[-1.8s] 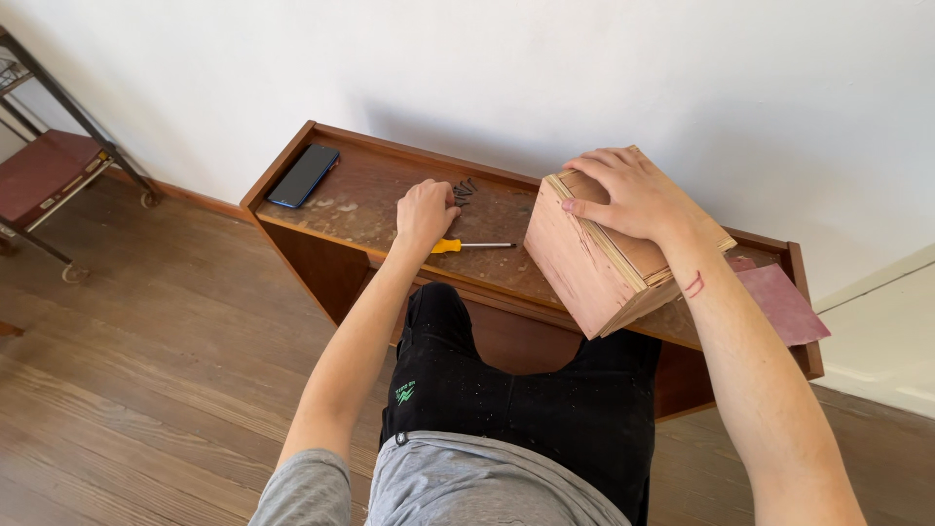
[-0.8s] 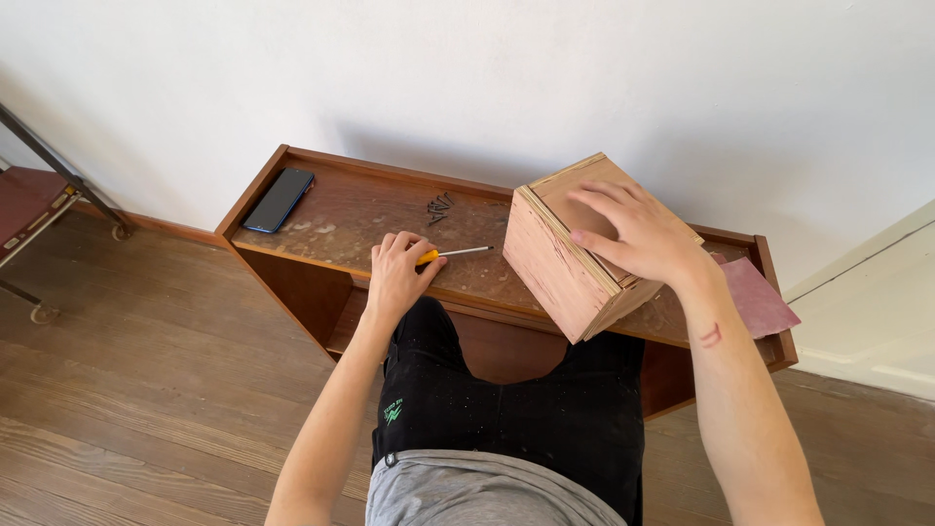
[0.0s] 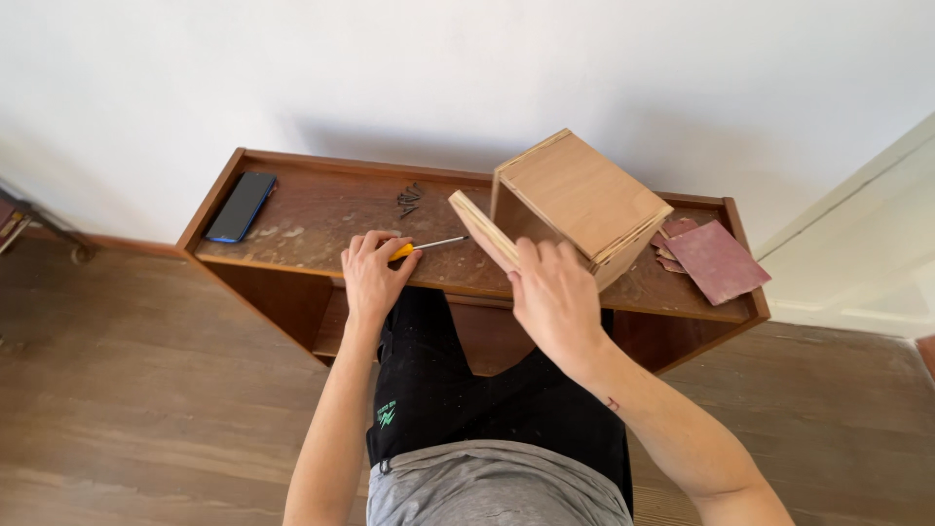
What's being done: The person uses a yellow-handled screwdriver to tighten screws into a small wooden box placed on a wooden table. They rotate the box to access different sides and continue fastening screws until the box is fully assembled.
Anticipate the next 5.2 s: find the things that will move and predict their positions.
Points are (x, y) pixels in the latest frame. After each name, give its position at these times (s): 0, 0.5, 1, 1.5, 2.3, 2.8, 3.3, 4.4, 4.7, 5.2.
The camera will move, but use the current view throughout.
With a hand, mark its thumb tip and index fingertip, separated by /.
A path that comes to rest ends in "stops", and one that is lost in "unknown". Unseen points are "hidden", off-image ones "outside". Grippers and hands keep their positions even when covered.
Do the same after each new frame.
small plywood box: (581, 209) (581, 209) (581, 209) (581, 209) (574, 214) (558, 219) (557, 232) (562, 211) (567, 206) (575, 223)
square plywood panel: (492, 240) (576, 245) (776, 244) (711, 248) (722, 251) stops
right hand: (517, 283)/(521, 254) (627, 305)/(647, 278) (819, 273)/(827, 268) (758, 258)/(769, 262) (571, 299)/(667, 199) (563, 289)/(657, 226) (547, 293)/(606, 253) (505, 169)/(547, 183) (497, 146)/(553, 178) (505, 163)/(537, 187)

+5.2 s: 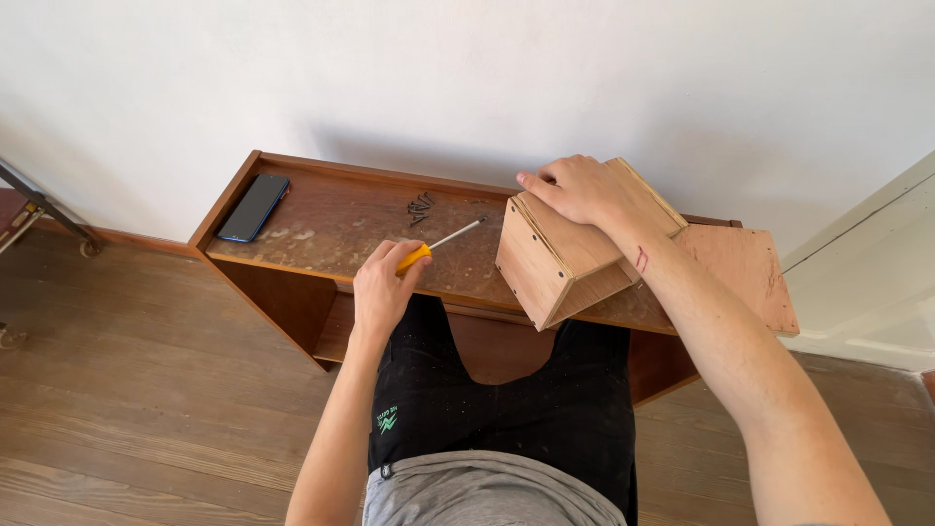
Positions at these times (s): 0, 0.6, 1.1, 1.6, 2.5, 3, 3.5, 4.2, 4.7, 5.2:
yellow-handled screwdriver: (431, 247) (445, 237) (445, 235) (443, 234) (444, 233) (443, 229) (439, 226) (441, 228) (440, 224) (438, 232)
left hand: (430, 259)/(422, 248) (443, 247)/(435, 233) (438, 246)/(434, 231) (436, 244)/(432, 230) (437, 239)/(434, 226) (438, 243)/(430, 239) (421, 241)/(421, 221) (427, 247)/(420, 227) (401, 228)/(423, 226) (426, 245)/(423, 252)
right hand: (518, 181)/(548, 206) (520, 170)/(547, 206) (505, 184)/(556, 207) (502, 188)/(556, 206) stops

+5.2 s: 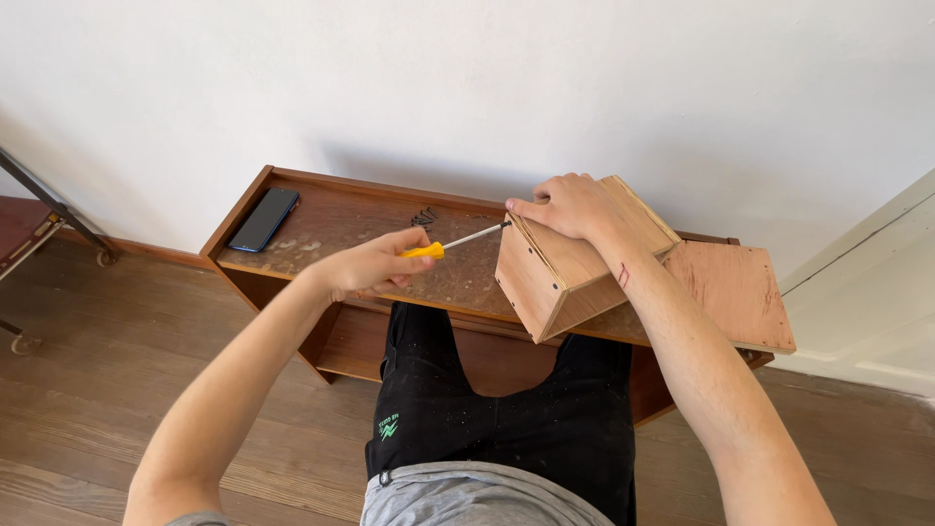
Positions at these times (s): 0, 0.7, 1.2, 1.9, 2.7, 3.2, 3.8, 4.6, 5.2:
left hand: (433, 259)/(429, 266) (426, 256)/(428, 240) (433, 260)/(430, 249) (428, 235)/(438, 255) (423, 239)/(431, 247) (421, 263)/(433, 246) (430, 259)/(424, 245) (427, 244)/(437, 265) (426, 254)/(428, 233)
right hand: (503, 206)/(549, 224) (503, 206)/(551, 224) (504, 206)/(552, 224) (504, 205)/(550, 223) (504, 205)/(550, 223) (505, 203)/(549, 222) (506, 204)/(548, 220) (523, 197)/(550, 219) (525, 197)/(551, 218)

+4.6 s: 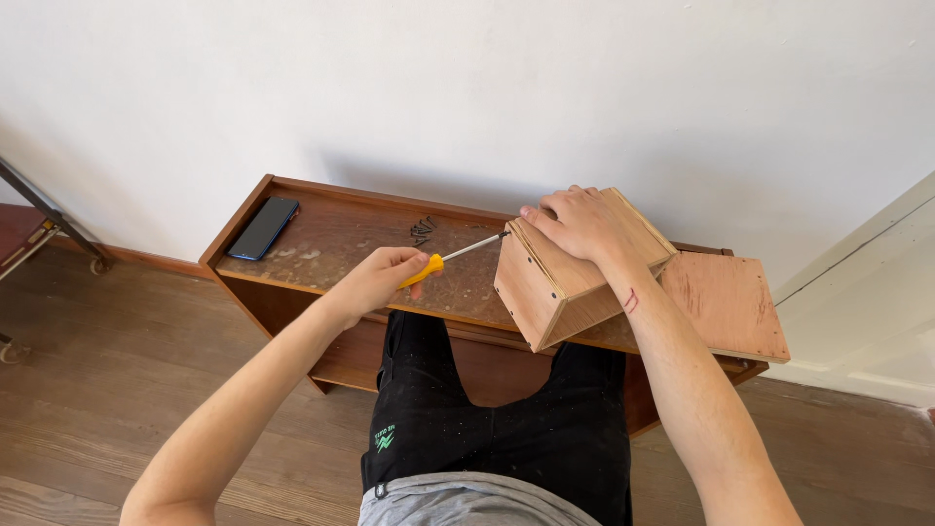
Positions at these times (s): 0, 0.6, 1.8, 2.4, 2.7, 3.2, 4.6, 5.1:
left hand: (427, 256)/(436, 276) (426, 265)/(428, 245) (424, 264)/(424, 281) (429, 259)/(429, 252) (421, 257)/(421, 261) (417, 269)/(423, 249) (421, 273)/(415, 255) (415, 244)/(412, 256)

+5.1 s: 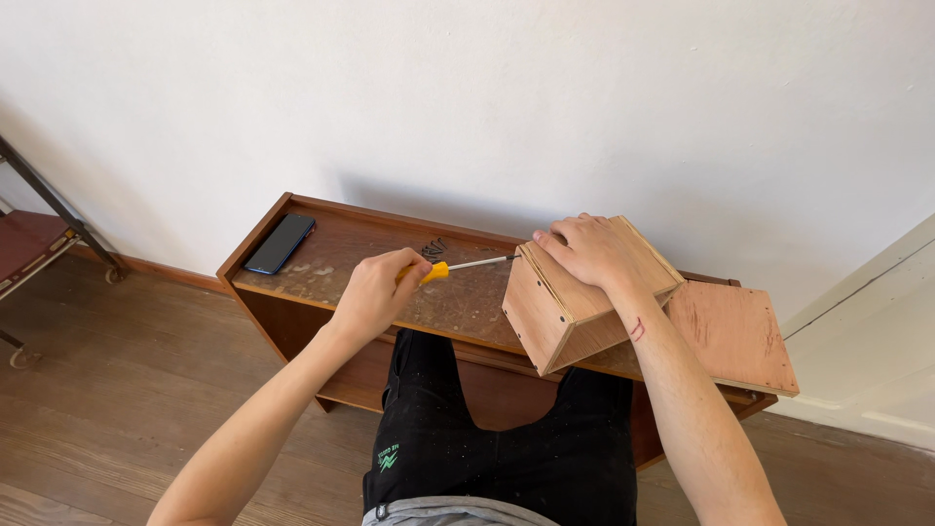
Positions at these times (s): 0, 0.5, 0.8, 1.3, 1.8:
left hand: (428, 266)/(424, 277) (414, 278)/(423, 264) (425, 279)/(421, 259) (427, 297)/(422, 265) (432, 278)/(421, 277)

